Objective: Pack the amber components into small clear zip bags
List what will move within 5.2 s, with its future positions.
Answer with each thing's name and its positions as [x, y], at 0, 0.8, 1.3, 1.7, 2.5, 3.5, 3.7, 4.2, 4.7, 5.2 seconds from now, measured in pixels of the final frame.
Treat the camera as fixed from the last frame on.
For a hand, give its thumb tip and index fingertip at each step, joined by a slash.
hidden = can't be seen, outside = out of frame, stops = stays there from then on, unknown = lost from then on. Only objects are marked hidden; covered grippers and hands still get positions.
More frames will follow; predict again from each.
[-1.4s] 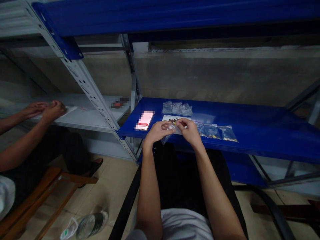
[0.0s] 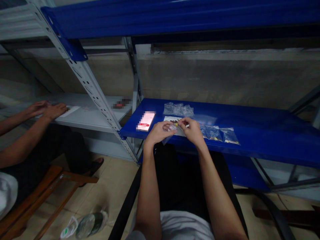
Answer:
small clear zip bag: [169, 133] [183, 134] [184, 132] [188, 129] [189, 129] [195, 127] [195, 128] [195, 127] [190, 130] [190, 131]
left hand: [177, 132]/[175, 126] [188, 131]/[187, 121] [185, 125]/[180, 121] [189, 119]/[186, 121] [185, 121]/[185, 123] [193, 139]/[193, 132] [192, 139]/[193, 131] [192, 135]/[192, 131] [191, 120]/[189, 122] [192, 122]/[190, 125]
right hand: [179, 124]/[177, 125] [188, 127]/[193, 130] [190, 125]/[193, 121] [195, 122]/[197, 123] [196, 123]/[198, 125] [200, 119]/[200, 122] [199, 120]/[199, 123] [199, 120]/[198, 123] [196, 123]/[195, 126] [195, 123]/[195, 126]

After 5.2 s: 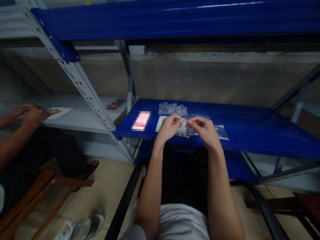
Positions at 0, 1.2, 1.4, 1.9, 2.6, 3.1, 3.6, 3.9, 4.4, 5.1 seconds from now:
small clear zip bag: [183, 129] [203, 133] [212, 128] [237, 128] [234, 134] stops
small clear zip bag: hidden hidden hidden hidden hidden [165, 108] [164, 109] [163, 105] [170, 126] [176, 123]
left hand: [185, 120]/[183, 123] [202, 123]/[201, 126] [207, 120]/[208, 124] [231, 131]/[230, 124] [198, 119]/[199, 117] [163, 108]/[160, 106] [160, 110]/[159, 106] [158, 103]/[159, 103] [168, 122]/[170, 120] [180, 128]/[177, 116]
right hand: [187, 121]/[188, 124] [209, 126]/[207, 125] [216, 134]/[215, 127] [244, 133]/[245, 133] [231, 124]/[229, 124] [171, 110]/[170, 106] [168, 111]/[168, 107] [171, 108]/[170, 104] [175, 121]/[176, 122] [176, 122]/[178, 126]

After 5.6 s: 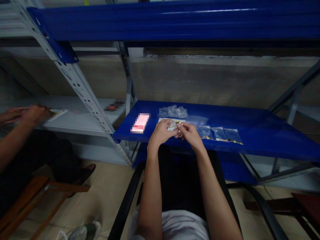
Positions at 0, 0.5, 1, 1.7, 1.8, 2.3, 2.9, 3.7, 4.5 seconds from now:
small clear zip bag: [173, 127] [158, 126] [163, 128] [169, 129] [169, 130] [154, 129] [158, 127] [172, 131] [155, 132]
left hand: [177, 130]/[174, 121] [163, 128]/[160, 120] [166, 130]/[163, 123] [178, 134]/[176, 127] [177, 133]/[176, 126] [161, 126]/[157, 120] [164, 127]/[159, 120] [179, 135]/[179, 129] [162, 127]/[158, 122]
right hand: [176, 124]/[177, 130] [170, 128]/[167, 127] [171, 128]/[168, 128] [174, 129]/[173, 127] [175, 128]/[174, 126] [171, 127]/[169, 126] [174, 126]/[172, 127] [177, 127]/[176, 129] [170, 127]/[167, 126]

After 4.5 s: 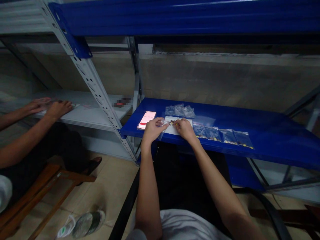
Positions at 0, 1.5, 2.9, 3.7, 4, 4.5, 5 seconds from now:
left hand: [169, 125]/[165, 120] [171, 126]/[169, 122] [170, 125]/[166, 121] [172, 127]/[169, 122] [171, 126]/[167, 121] [175, 128]/[173, 122] [170, 126]/[167, 121]

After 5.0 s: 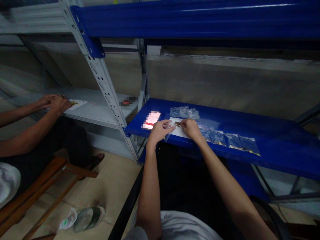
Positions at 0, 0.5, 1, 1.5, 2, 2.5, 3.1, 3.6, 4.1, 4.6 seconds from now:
small clear zip bag: [169, 130] [167, 131] [170, 131] [168, 131] [178, 132] [179, 131] [190, 131] [192, 129] [193, 130] [193, 132]
left hand: [175, 128]/[172, 122] [175, 129]/[172, 123] [178, 131]/[176, 124] [174, 128]/[171, 122] [187, 131]/[187, 123] [188, 130]/[186, 121] [190, 133]/[190, 123] [193, 136]/[193, 125] [196, 137]/[193, 128] [191, 124]/[190, 122]
right hand: [184, 125]/[181, 125] [185, 122]/[183, 122] [180, 123]/[177, 124] [181, 126]/[179, 126] [187, 125]/[183, 124] [186, 123]/[182, 124] [195, 124]/[193, 126] [198, 123]/[201, 115] [198, 122]/[198, 120] [198, 123]/[200, 123]

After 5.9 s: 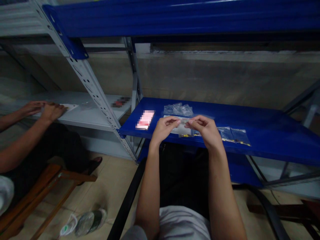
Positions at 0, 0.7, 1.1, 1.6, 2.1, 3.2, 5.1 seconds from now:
small clear zip bag: [184, 129] [184, 129] [184, 130] [185, 128] [187, 130] [197, 128] [229, 125]
left hand: [182, 121]/[182, 122] [182, 122]/[181, 123] [181, 121]/[180, 123] [187, 122]/[186, 124] [190, 123]/[190, 124] [195, 126]/[194, 124] [227, 128]/[225, 126]
right hand: [188, 121]/[190, 122] [188, 121]/[190, 122] [187, 122]/[188, 123] [191, 121]/[191, 122] [189, 123]/[191, 124] [202, 119]/[204, 120] [234, 131]/[236, 129]

